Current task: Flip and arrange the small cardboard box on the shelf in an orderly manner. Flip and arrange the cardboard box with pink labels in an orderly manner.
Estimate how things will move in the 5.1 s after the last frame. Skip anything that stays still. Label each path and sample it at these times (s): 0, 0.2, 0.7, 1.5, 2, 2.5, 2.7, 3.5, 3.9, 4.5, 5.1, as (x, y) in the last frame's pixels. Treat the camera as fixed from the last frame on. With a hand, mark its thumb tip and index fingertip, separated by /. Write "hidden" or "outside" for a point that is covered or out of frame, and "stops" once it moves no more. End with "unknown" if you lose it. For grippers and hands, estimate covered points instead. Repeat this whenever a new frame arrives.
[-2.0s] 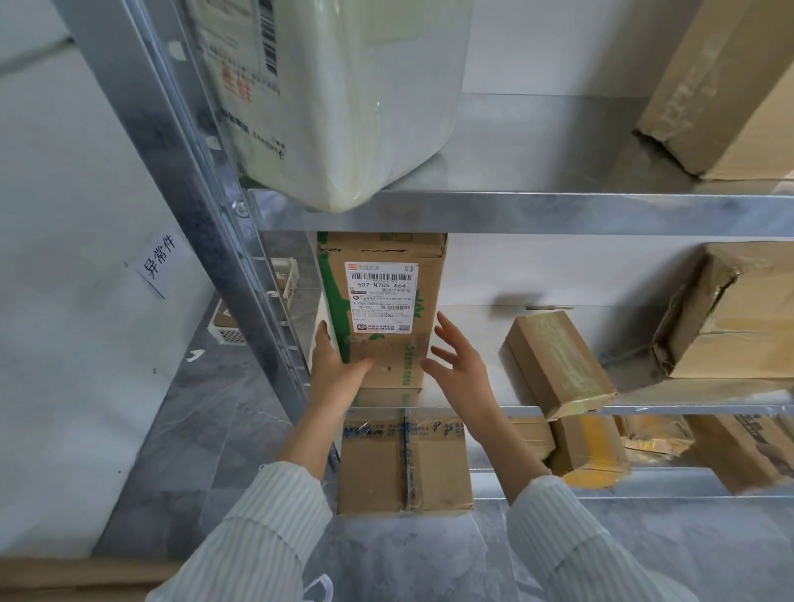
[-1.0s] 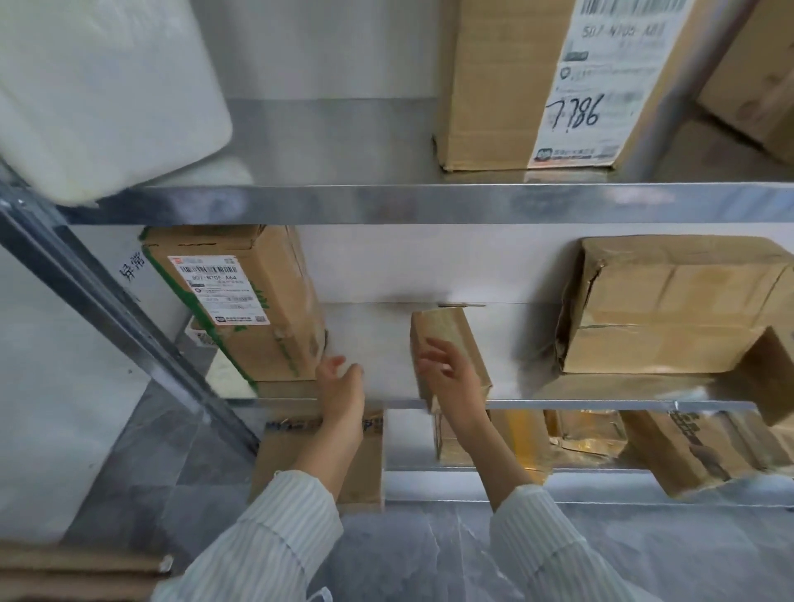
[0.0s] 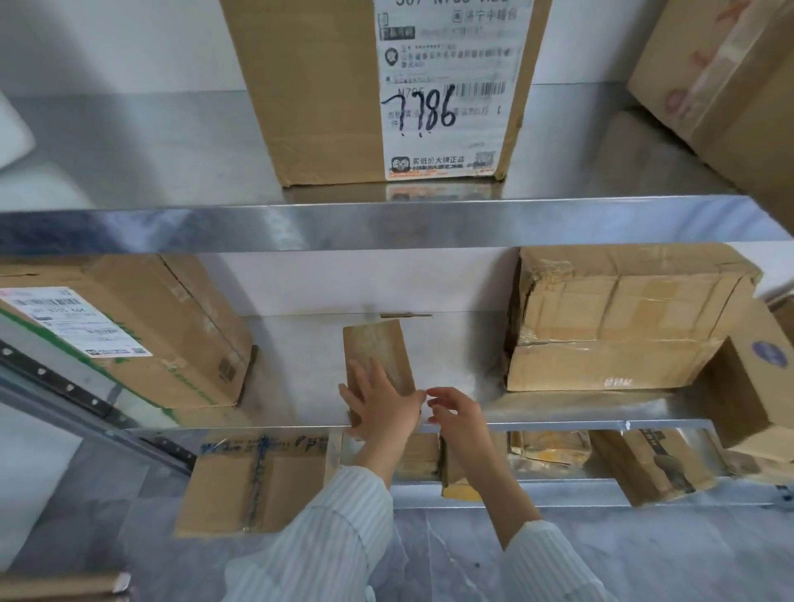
small cardboard box with clear tape: (380, 370) (381, 369) (374, 367) (367, 368) (367, 365) (369, 371) (362, 371) (357, 365) stops
left hand: (422, 386)/(370, 355) (422, 394)/(370, 354) (384, 382)/(352, 356) (360, 367)/(355, 341) (376, 382)/(351, 342) (339, 371)/(338, 346) (321, 378)/(322, 357) (324, 370)/(311, 355) (326, 355)/(321, 338) (441, 377)/(461, 352) (568, 379)/(541, 346)
right hand: (438, 407)/(426, 393) (432, 416)/(412, 402) (410, 412)/(396, 411) (387, 401)/(378, 405) (375, 418)/(378, 412) (384, 398)/(387, 390) (373, 394)/(381, 380) (369, 377)/(379, 370) (396, 378)/(400, 367) (510, 402)/(500, 389) (672, 390)/(658, 374)

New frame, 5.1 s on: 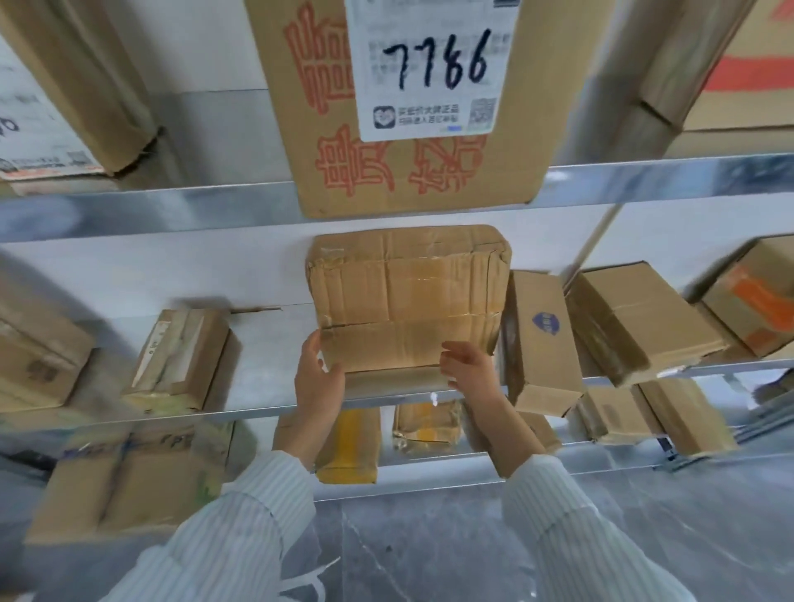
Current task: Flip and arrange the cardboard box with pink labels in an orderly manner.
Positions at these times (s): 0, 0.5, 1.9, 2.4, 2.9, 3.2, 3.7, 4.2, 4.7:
cardboard box with pink label: (408, 299) (405, 299) (382, 320) (381, 343) (374, 357) (365, 354) (370, 356) (360, 378) (377, 380)
left hand: (339, 355)/(322, 327) (335, 272)/(309, 263) (257, 303)/(284, 293) (272, 369)/(279, 334) (286, 386)/(262, 365) (294, 377)/(250, 402) (310, 392)/(301, 409) (326, 404)/(284, 400) (321, 364)/(307, 359)
right hand: (442, 359)/(439, 346) (467, 260)/(514, 255) (495, 266)/(499, 293) (483, 340)/(481, 335) (461, 349)/(462, 358) (448, 344)/(463, 337) (420, 307)/(421, 292) (437, 315)/(440, 333) (422, 363)/(439, 365)

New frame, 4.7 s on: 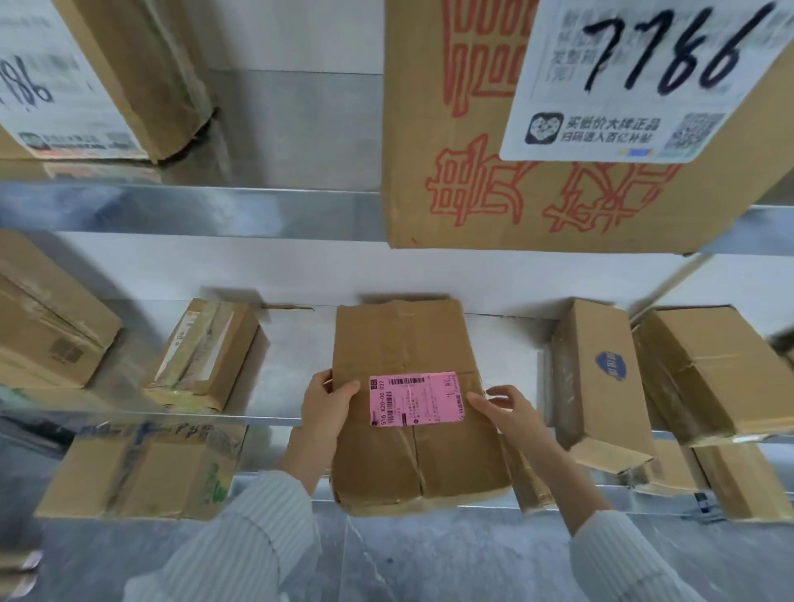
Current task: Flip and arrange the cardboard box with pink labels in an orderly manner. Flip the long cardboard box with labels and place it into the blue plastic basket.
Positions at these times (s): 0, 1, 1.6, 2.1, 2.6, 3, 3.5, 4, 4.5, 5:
cardboard box with pink label: (411, 403) (407, 411) (423, 386) (401, 361) (407, 363) stops
long cardboard box with blue logo and white labels: (602, 382) (602, 382) (602, 382) (602, 382) (602, 382) (601, 385) (590, 375) (581, 375) (574, 369) (568, 370)
left hand: (355, 381)/(339, 372) (320, 391)/(273, 383) (323, 354)/(319, 349) (323, 302)/(320, 294) (502, 364)/(516, 348) (600, 403)/(601, 374) (674, 436)/(601, 380) (660, 434)/(600, 378) (623, 404)/(563, 377) (574, 401)/(554, 368)
right hand: (465, 394)/(482, 396) (441, 440)/(448, 465) (486, 420)/(521, 435) (423, 425)/(426, 431) (569, 421)/(560, 413) (693, 446)/(682, 432) (689, 449)/(680, 443) (665, 451)/(661, 446) (641, 411)/(620, 408) (622, 401)/(619, 384)

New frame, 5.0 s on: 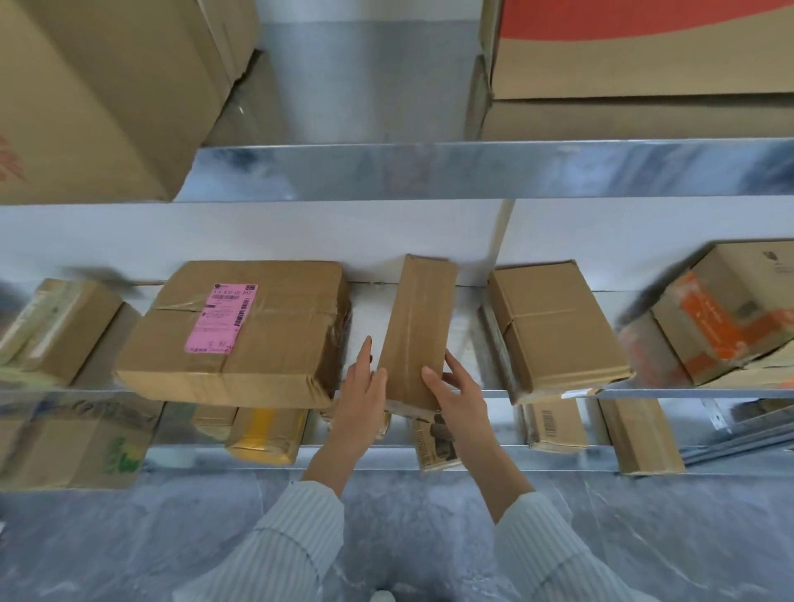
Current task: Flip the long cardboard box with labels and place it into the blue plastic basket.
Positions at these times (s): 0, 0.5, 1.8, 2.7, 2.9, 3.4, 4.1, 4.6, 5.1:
long cardboard box with blue logo and white labels: (417, 334) (423, 331) (415, 353) (373, 337) (314, 344) outside hidden hidden hidden
left hand: (383, 363)/(373, 332) (461, 365)/(426, 315) (406, 384)/(389, 349) (337, 338)/(361, 333) (267, 344)/(295, 329) outside unknown
right hand: (426, 362)/(444, 345) (467, 382)/(456, 383) (453, 377)/(441, 367) (418, 351)/(396, 329) (348, 353)/(341, 329) (23, 466)/(16, 435) unknown

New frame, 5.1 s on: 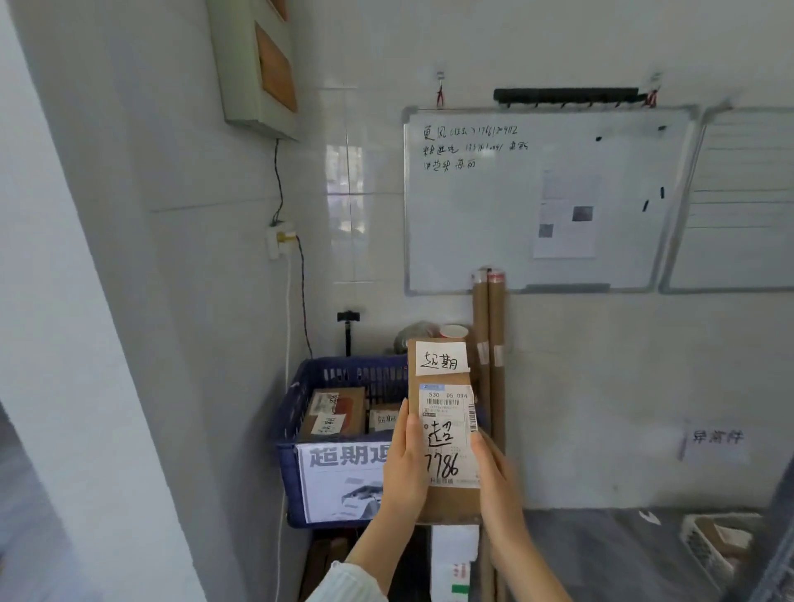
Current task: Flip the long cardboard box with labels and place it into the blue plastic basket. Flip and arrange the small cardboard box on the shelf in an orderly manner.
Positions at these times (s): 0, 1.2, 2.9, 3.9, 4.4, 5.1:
long cardboard box with blue logo and white labels: (444, 429) (411, 370) (430, 409) (429, 400) hidden hidden
left hand: (417, 411)/(410, 396) (403, 377)/(409, 383) (436, 466)/(440, 470) (553, 426)/(562, 426) outside unknown
right hand: (469, 436)/(456, 425) (432, 378)/(428, 383) (434, 427)/(443, 431) (588, 469)/(582, 459) unknown

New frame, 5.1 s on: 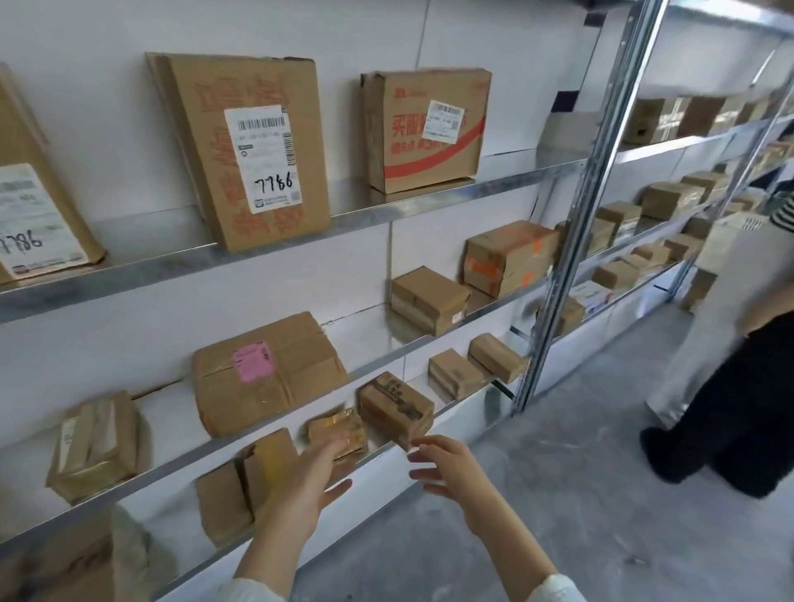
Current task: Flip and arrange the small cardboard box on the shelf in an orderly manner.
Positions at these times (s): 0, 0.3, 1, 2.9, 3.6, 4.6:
left hand: (344, 439)/(350, 434) (389, 359)/(392, 359) (420, 295)/(419, 301) (460, 278)/(421, 275) (438, 289)/(425, 294) (451, 273)/(412, 270)
right hand: (424, 450)/(410, 447) (448, 372)/(436, 370) (510, 310)/(500, 309) (461, 299)/(459, 304) (451, 282)/(446, 280) (457, 294)/(446, 298)

